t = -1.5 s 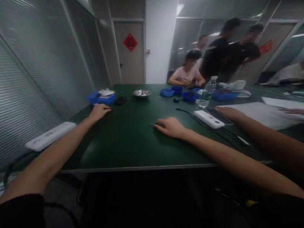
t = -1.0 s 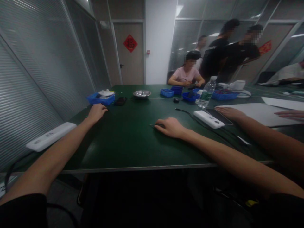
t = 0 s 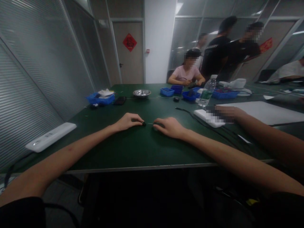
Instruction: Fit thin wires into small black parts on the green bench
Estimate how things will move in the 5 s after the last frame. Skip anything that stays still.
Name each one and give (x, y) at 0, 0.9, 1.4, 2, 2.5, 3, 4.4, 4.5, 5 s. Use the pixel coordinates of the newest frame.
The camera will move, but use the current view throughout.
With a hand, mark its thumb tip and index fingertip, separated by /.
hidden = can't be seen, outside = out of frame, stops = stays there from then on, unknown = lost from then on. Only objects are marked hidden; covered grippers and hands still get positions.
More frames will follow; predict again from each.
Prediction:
small black part: (144, 124) (147, 125) (147, 126) (146, 127) (146, 125) (145, 125) (110, 110) (111, 110) hidden
left hand: (141, 124)/(144, 123) (144, 126)/(147, 124) (145, 128)/(149, 124) (144, 128)/(146, 125) (144, 128)/(147, 124) (143, 128)/(148, 123) (112, 110)/(112, 110) stops

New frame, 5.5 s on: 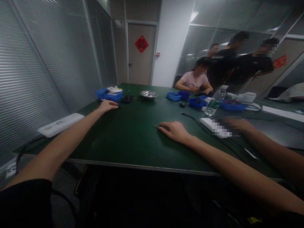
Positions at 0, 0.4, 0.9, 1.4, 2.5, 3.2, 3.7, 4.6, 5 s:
small black part: (119, 108) (136, 114) (151, 128) (152, 129) (112, 106) hidden hidden hidden hidden
small black part: hidden hidden hidden hidden hidden (114, 107) (122, 109) (151, 126) (153, 128)
left hand: (118, 108)/(118, 106) (135, 116)/(136, 113) (149, 128)/(151, 126) (150, 130)/(154, 127) (113, 106)/(113, 105) (114, 108)/(113, 105) (122, 110)/(122, 108) (149, 128)/(153, 124) (150, 130)/(154, 127)

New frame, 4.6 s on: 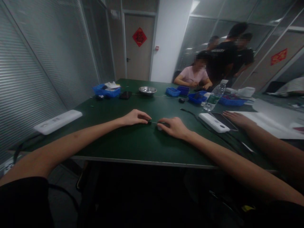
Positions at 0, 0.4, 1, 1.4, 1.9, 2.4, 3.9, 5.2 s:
small black part: (150, 122) (152, 124) (146, 119) (118, 103) hidden hidden hidden hidden
small black part: hidden hidden hidden hidden (113, 103) (125, 107) (152, 125) hidden
left hand: (148, 124)/(152, 120) (149, 126)/(153, 122) (144, 120)/(147, 118) (118, 104)/(119, 103) (113, 103)/(113, 101) (125, 107)/(125, 106) (149, 127)/(153, 124) (114, 104)/(114, 103)

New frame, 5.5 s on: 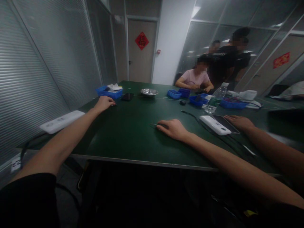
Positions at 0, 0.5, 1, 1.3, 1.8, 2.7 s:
small black part: (114, 105) (128, 108) (150, 123) (150, 123) (153, 125) (143, 115)
left hand: (116, 105)/(116, 104) (128, 109)/(129, 106) (149, 125)/(152, 122) (149, 125)/(152, 123) (151, 127)/(154, 124) (141, 116)/(145, 114)

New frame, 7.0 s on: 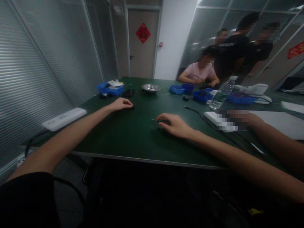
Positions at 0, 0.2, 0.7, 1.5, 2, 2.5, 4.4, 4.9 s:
thin metal pin tool: (154, 120) (156, 120) (159, 124) (159, 123) (158, 124) (158, 124) (160, 121) (160, 122)
small black part: (133, 107) (150, 118) (154, 123) (154, 123) (154, 123) (154, 123) hidden hidden
left hand: (132, 107)/(133, 106) (147, 118)/(150, 116) (152, 125)/(154, 122) (152, 125)/(156, 123) (152, 125)/(156, 124) (152, 125)/(156, 124) (120, 102)/(119, 102) (138, 110)/(139, 108)
right hand: (160, 125)/(157, 121) (162, 124)/(159, 121) (165, 126)/(163, 125) (164, 126)/(161, 124) (162, 128)/(160, 125) (161, 127)/(159, 125) (164, 123)/(164, 122) (164, 124)/(163, 122)

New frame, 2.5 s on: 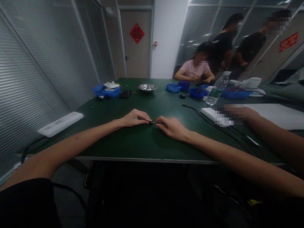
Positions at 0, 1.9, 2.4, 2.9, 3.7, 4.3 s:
small black part: hidden hidden (136, 109) (149, 121) (152, 123) (127, 105)
left hand: (149, 124)/(153, 123) (117, 104)/(116, 104) (135, 111)/(136, 108) (147, 123)/(149, 120) (149, 125)/(153, 121) (126, 107)/(127, 104)
right hand: (158, 126)/(156, 124) (161, 122)/(161, 121) (161, 123)/(160, 121) (159, 125)/(157, 123) (156, 124)/(155, 121) (159, 123)/(158, 121)

